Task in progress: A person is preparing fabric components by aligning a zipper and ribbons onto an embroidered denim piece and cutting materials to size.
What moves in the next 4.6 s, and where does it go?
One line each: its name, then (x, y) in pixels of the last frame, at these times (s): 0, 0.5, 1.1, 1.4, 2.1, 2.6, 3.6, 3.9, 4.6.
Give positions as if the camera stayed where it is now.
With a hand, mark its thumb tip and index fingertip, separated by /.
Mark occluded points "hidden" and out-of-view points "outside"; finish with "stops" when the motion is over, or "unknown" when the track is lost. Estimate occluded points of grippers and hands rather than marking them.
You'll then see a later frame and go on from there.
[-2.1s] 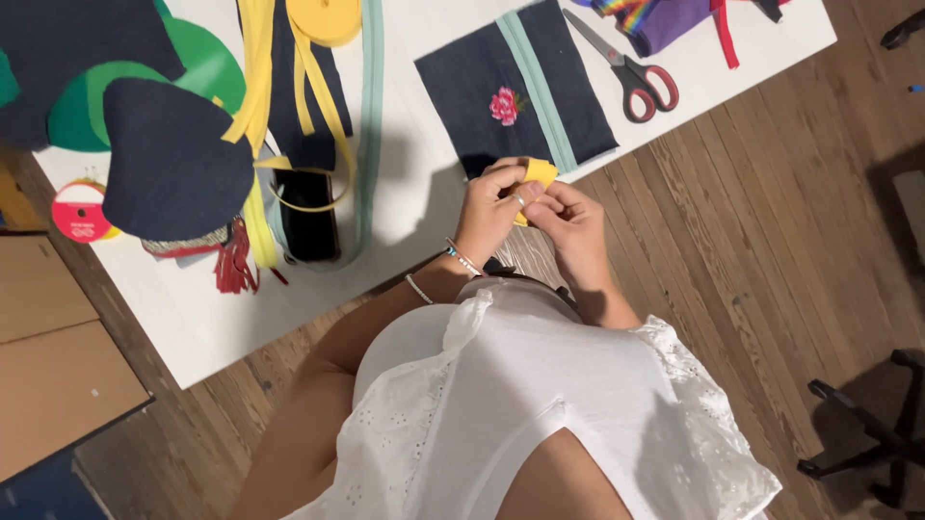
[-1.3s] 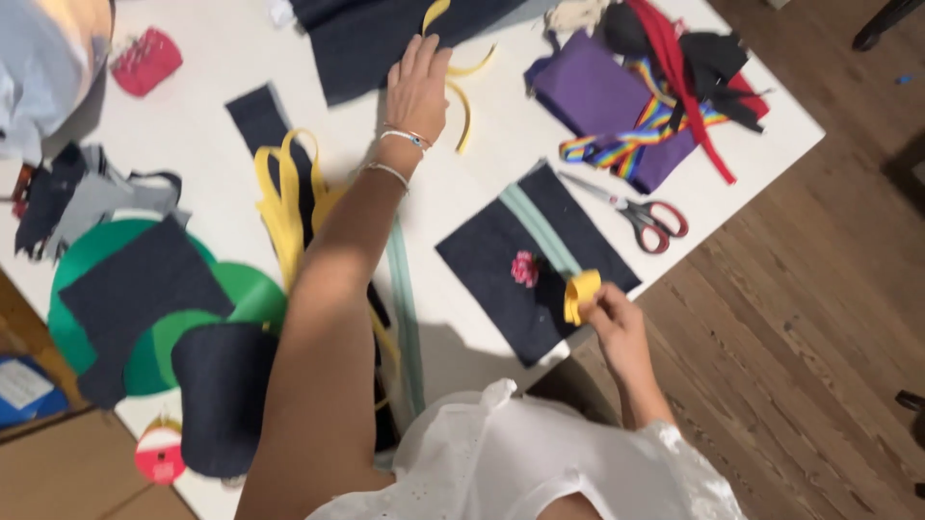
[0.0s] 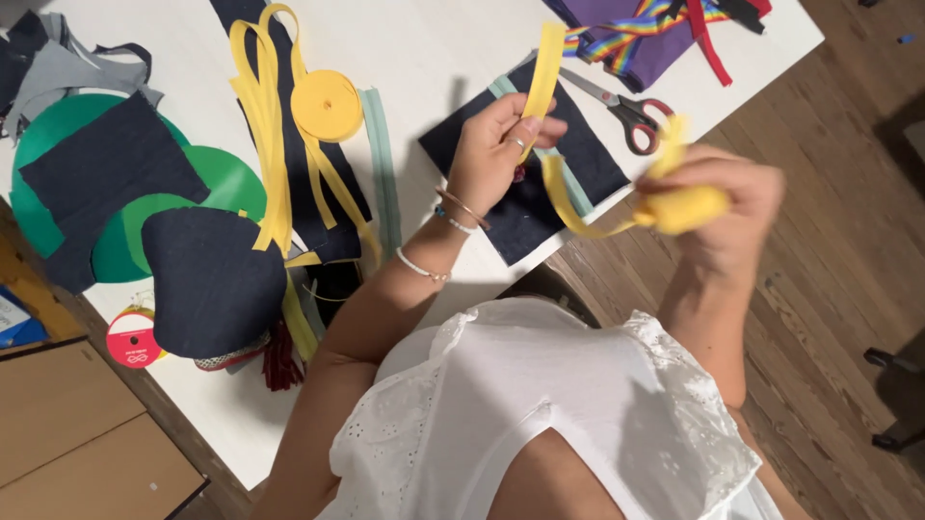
folded yellow ribbon loop: (685, 209) (563, 115) (567, 101) (584, 142) (531, 143) (539, 145) (560, 163) (556, 170) (492, 154)
yellow ribbon strips: (545, 79) (552, 159) (537, 146) (539, 147) (512, 132) (518, 130) (555, 144) (563, 138) (526, 144)
embroidered denim piece with zipper: (526, 170) (526, 170) (526, 170) (526, 170) (526, 170) (526, 170) (526, 170) (529, 183) (480, 170)
left hand: (539, 123)/(556, 114) (544, 147)/(567, 151) (497, 167)/(507, 170) (499, 126)/(484, 128) (498, 119)/(493, 110) (508, 173)/(535, 161) (555, 157)/(556, 143) (554, 166)/(554, 149) (368, 70)/(357, 49)
right hand: (655, 196)/(656, 179) (565, 126)/(561, 113) (577, 121)/(577, 124) (599, 152)/(598, 158) (540, 144)/(548, 144) (580, 124)/(575, 124) (616, 186)/(616, 179) (548, 195)/(548, 171) (519, 188)/(510, 169)

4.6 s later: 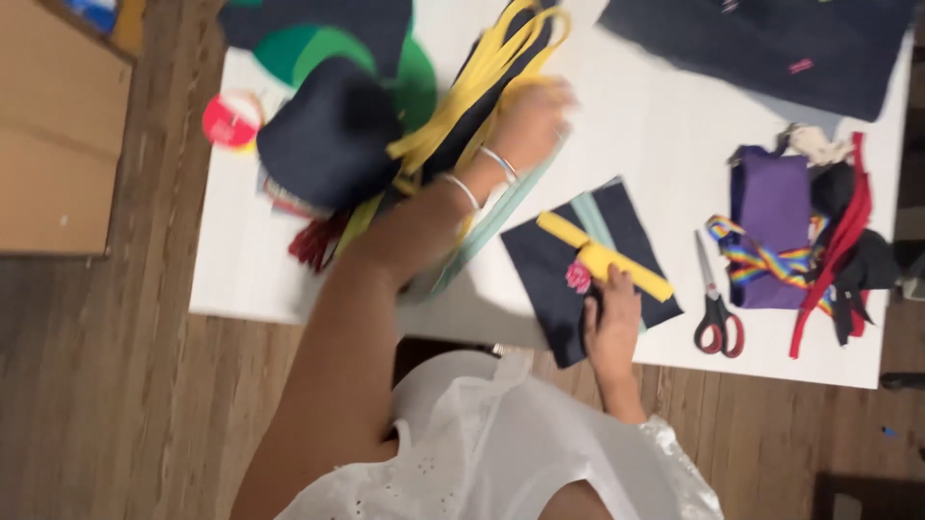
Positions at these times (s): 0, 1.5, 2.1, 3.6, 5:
folded yellow ribbon loop: (597, 261) (621, 290) (627, 301) (625, 303) (615, 305)
yellow ribbon strips: (606, 254) (606, 254) (606, 254) (604, 280) (609, 292)
embroidered denim piece with zipper: (590, 269) (626, 301) (628, 315) (623, 307) (617, 325)
left hand: (571, 128)/(580, 110) (623, 177)/(627, 173) (630, 178)/(630, 174) (605, 293)/(605, 294) (598, 282)/(611, 271)
right hand: (592, 301)/(599, 283) (614, 323)/(623, 306) (612, 333)/(626, 317) (661, 318)/(654, 317) (646, 312)/(644, 316)

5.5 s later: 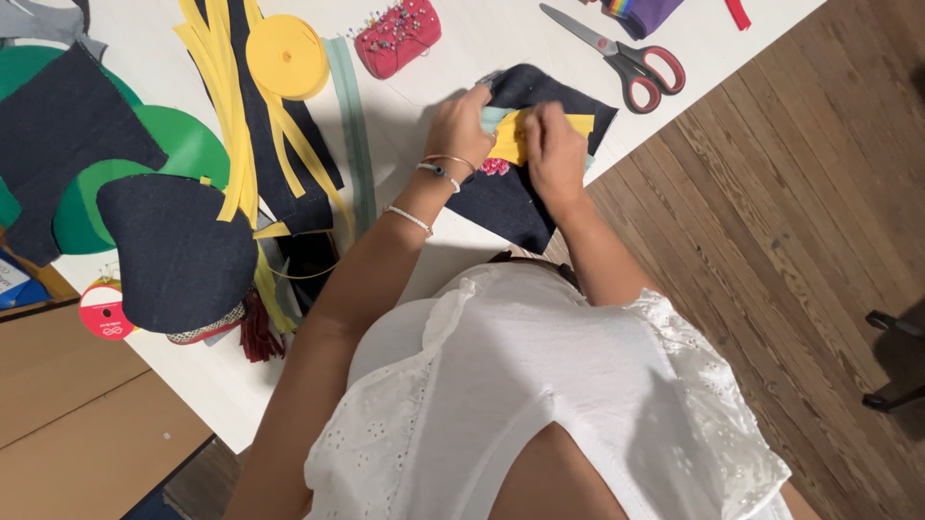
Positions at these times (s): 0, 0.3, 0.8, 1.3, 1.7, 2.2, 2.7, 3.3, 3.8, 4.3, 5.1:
folded yellow ribbon loop: (510, 140) (511, 135) (506, 138) (510, 137) (499, 136) (500, 133) (500, 137) (491, 131) (486, 139) (480, 138) (476, 125)
yellow ribbon strips: (523, 121) (524, 118) (517, 119) (520, 118) (511, 115) (512, 106) (513, 108) (498, 98) (492, 104) (487, 102) (514, 81)
embroidered denim piece with zipper: (516, 159) (517, 155) (513, 156) (514, 154) (508, 150) (501, 147) (501, 150) (501, 137) (500, 141) (495, 139) (493, 136)
left hand: (483, 130)/(487, 107) (479, 126)/(489, 104) (484, 124)/(489, 99) (491, 124)/(489, 97) (482, 125)/(470, 85) (481, 118)/(481, 81) (484, 123)/(488, 86) (481, 119)/(461, 64) (471, 136)/(462, 79) (468, 130)/(455, 72) (469, 137)/(454, 78)
right hand: (531, 120)/(531, 122) (532, 115)/(533, 123) (526, 110)/(528, 117) (532, 102)/(531, 111) (526, 106)/(526, 115) (526, 119)/(523, 124) (524, 122)/(528, 123) (507, 95)/(511, 107) (501, 91)/(506, 104) (489, 100)/(497, 94) (464, 143)/(482, 95)

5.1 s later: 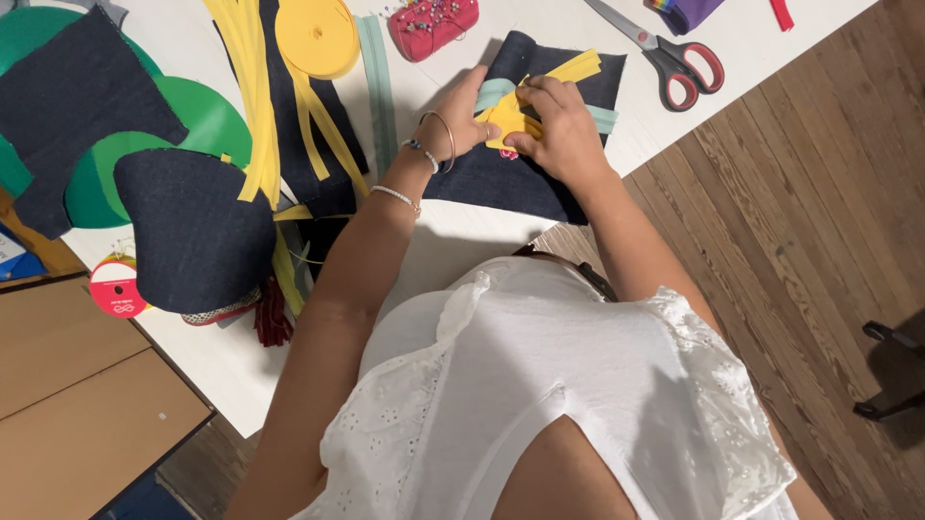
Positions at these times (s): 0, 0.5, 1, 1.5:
folded yellow ribbon loop: (509, 121) (512, 121) (524, 131) (525, 141)
yellow ribbon strips: (549, 78) (549, 78) (516, 101) (513, 105)
left hand: (500, 132)/(487, 72) (502, 139)/(493, 64) (496, 138)/(509, 118) (503, 138)/(507, 132)
right hand: (499, 140)/(519, 90) (511, 141)/(518, 99) (523, 98)/(521, 85) (539, 96)/(526, 96)

